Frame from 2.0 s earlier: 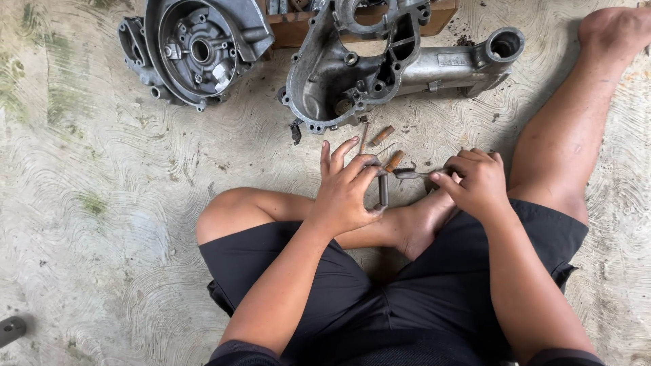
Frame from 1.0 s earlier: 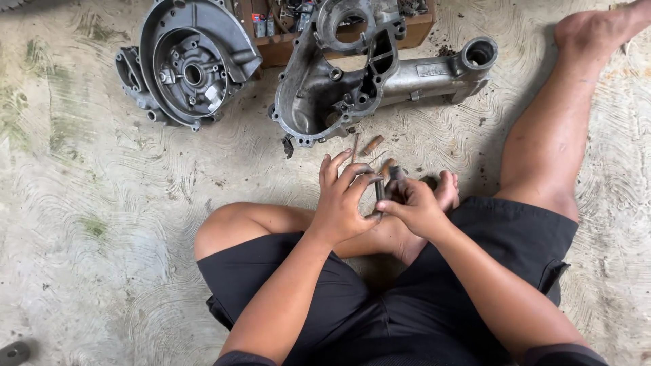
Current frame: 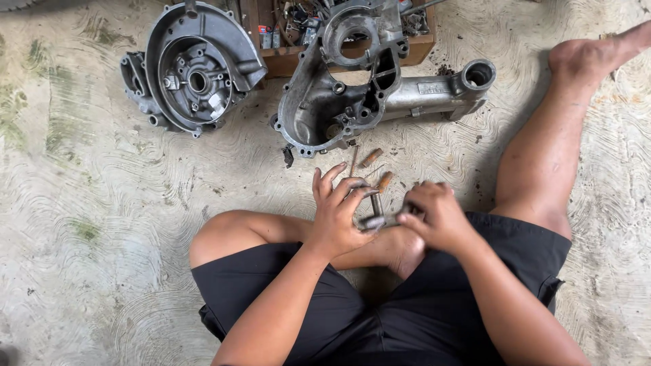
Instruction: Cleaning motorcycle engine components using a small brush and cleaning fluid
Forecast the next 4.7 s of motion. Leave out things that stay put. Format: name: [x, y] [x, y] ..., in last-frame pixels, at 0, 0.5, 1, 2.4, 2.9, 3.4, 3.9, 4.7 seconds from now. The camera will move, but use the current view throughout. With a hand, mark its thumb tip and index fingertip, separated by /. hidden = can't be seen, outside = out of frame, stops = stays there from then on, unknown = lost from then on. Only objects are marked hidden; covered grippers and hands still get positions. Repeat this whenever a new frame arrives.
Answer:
small toothbrush with red handle tip: [400, 217] [430, 184] [412, 211] [415, 208] [419, 194] [422, 183] [412, 186] [406, 199]
left hand: [378, 222]/[375, 191] [383, 223]/[372, 191] [383, 220]/[376, 188] [386, 228]/[377, 195] stops
right hand: [403, 206]/[409, 202] [420, 189]/[420, 179] [389, 224]/[399, 209] [411, 200]/[423, 200] [383, 216]/[385, 215] [418, 181]/[423, 191] [410, 188]/[413, 186] [401, 205]/[395, 204]

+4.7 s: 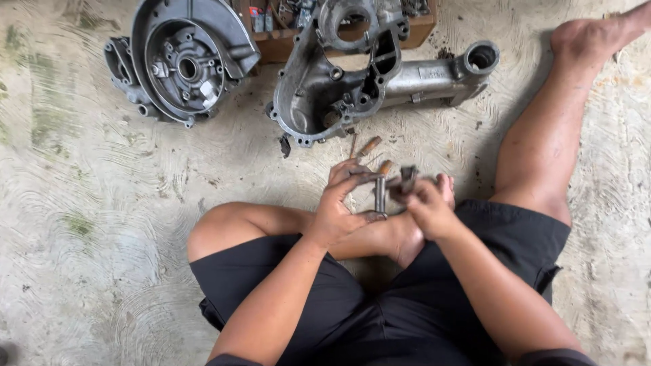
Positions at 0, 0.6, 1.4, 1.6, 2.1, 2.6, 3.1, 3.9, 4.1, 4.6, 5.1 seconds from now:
small toothbrush with red handle tip: [409, 192] [417, 182] [431, 183] [411, 195] [420, 181] [408, 194] [408, 198] [410, 190] [417, 190] [408, 188] [419, 177]
right hand: [404, 198]/[397, 198] [411, 188]/[424, 184] [418, 185]/[420, 186] [388, 200]/[390, 201] [415, 187]/[418, 184] [389, 207]/[396, 206] [403, 199]/[416, 195] [385, 200]/[392, 206] [388, 202]/[393, 208] [392, 200]/[393, 202] [414, 182]/[417, 189]

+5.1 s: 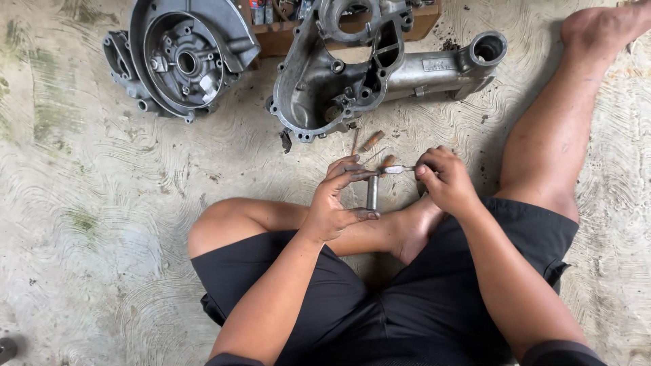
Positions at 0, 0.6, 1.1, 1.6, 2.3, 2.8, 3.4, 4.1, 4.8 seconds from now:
short cylindrical steel pin: [372, 193] [386, 194] [377, 192] [379, 196] [381, 192] [381, 199] [379, 195] [376, 190] [381, 193]
small toothbrush with red handle tip: [419, 169] [417, 174] [419, 179] [418, 192] [408, 209] [431, 168] [424, 170] [436, 172] [410, 206]
left hand: [381, 224]/[376, 177] [392, 215]/[382, 175] [386, 212]/[375, 176] [387, 225]/[380, 180] [388, 213]/[378, 177] [387, 217]/[376, 183] [377, 212]/[375, 179] [381, 209]/[373, 175] [386, 210]/[377, 178]
right hand: [414, 174]/[417, 182] [389, 199]/[388, 202] [414, 184]/[416, 186] [413, 185]/[406, 180] [416, 198]/[405, 195] [423, 174]/[439, 169] [418, 175]/[438, 167] [435, 165]/[436, 165] [413, 194]/[414, 195]

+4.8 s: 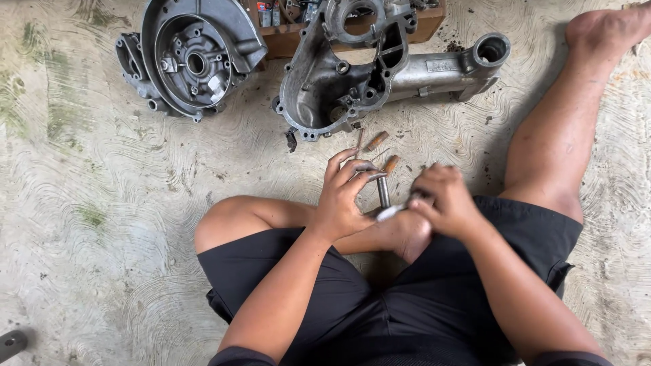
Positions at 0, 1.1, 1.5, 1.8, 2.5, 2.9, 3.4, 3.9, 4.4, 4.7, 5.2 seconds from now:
short cylindrical steel pin: [384, 191] [382, 194] [379, 188] [382, 186] [383, 190] [380, 189] [379, 189] [378, 195] [378, 190] [367, 173] [385, 181]
small toothbrush with red handle tip: [413, 204] [431, 168] [408, 193] [437, 174] [412, 201] [422, 177] [416, 197] [434, 169] [413, 195] [405, 188] [405, 169]
left hand: [389, 207]/[380, 176] [390, 209]/[380, 175] [383, 201]/[377, 172] [386, 206]/[376, 173] [387, 206]/[379, 173] [387, 207]/[376, 175] [389, 208]/[375, 174] [389, 213]/[374, 175] [380, 211]/[376, 176] [359, 176]/[375, 163] [389, 204]/[381, 164]
right hand: [416, 192]/[416, 193] [426, 171]/[448, 166] [412, 184]/[435, 177] [428, 179]/[432, 169] [421, 190]/[413, 191] [416, 181]/[432, 174] [414, 191]/[431, 180] [421, 177]/[438, 167] [410, 187]/[416, 187] [401, 182]/[397, 186] [391, 178]/[383, 182]

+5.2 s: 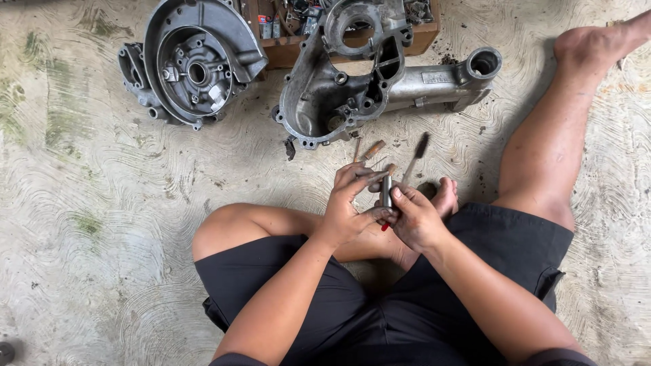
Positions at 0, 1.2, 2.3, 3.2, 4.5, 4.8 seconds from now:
short cylindrical steel pin: [387, 191] [371, 195] stops
small toothbrush with red handle tip: [406, 179] [404, 190] [398, 198] [404, 185] [391, 205] [391, 205]
left hand: [391, 213]/[382, 174] [373, 214]/[372, 181] [371, 207]/[369, 178] [369, 208]/[366, 180] [371, 209]/[369, 180] [373, 212]/[369, 183]
right hand: [392, 188]/[384, 192] [407, 188]/[399, 196] [399, 206]/[401, 206] [402, 197]/[405, 198] [396, 210]/[400, 210] [396, 211]/[399, 207]

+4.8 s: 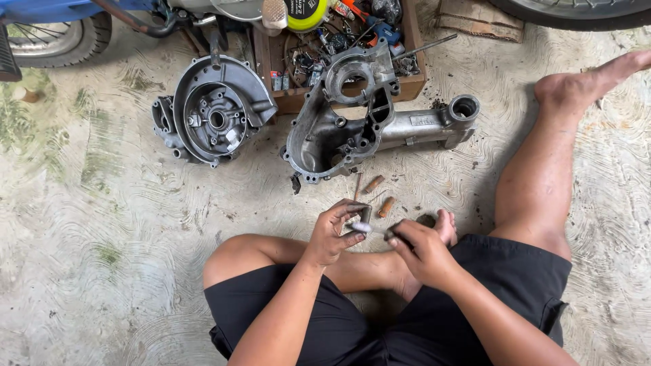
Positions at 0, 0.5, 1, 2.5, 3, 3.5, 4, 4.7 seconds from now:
small toothbrush with red handle tip: [387, 233] [395, 234] [402, 225] [404, 230] [403, 213] [406, 213] [401, 227] [399, 227]
right hand: [392, 239]/[394, 235] [396, 236]/[399, 232] [402, 231]/[405, 230] [402, 231]/[406, 231] [403, 224]/[406, 223] [404, 226]/[407, 225] [399, 230]/[403, 231] [398, 229]/[401, 228]

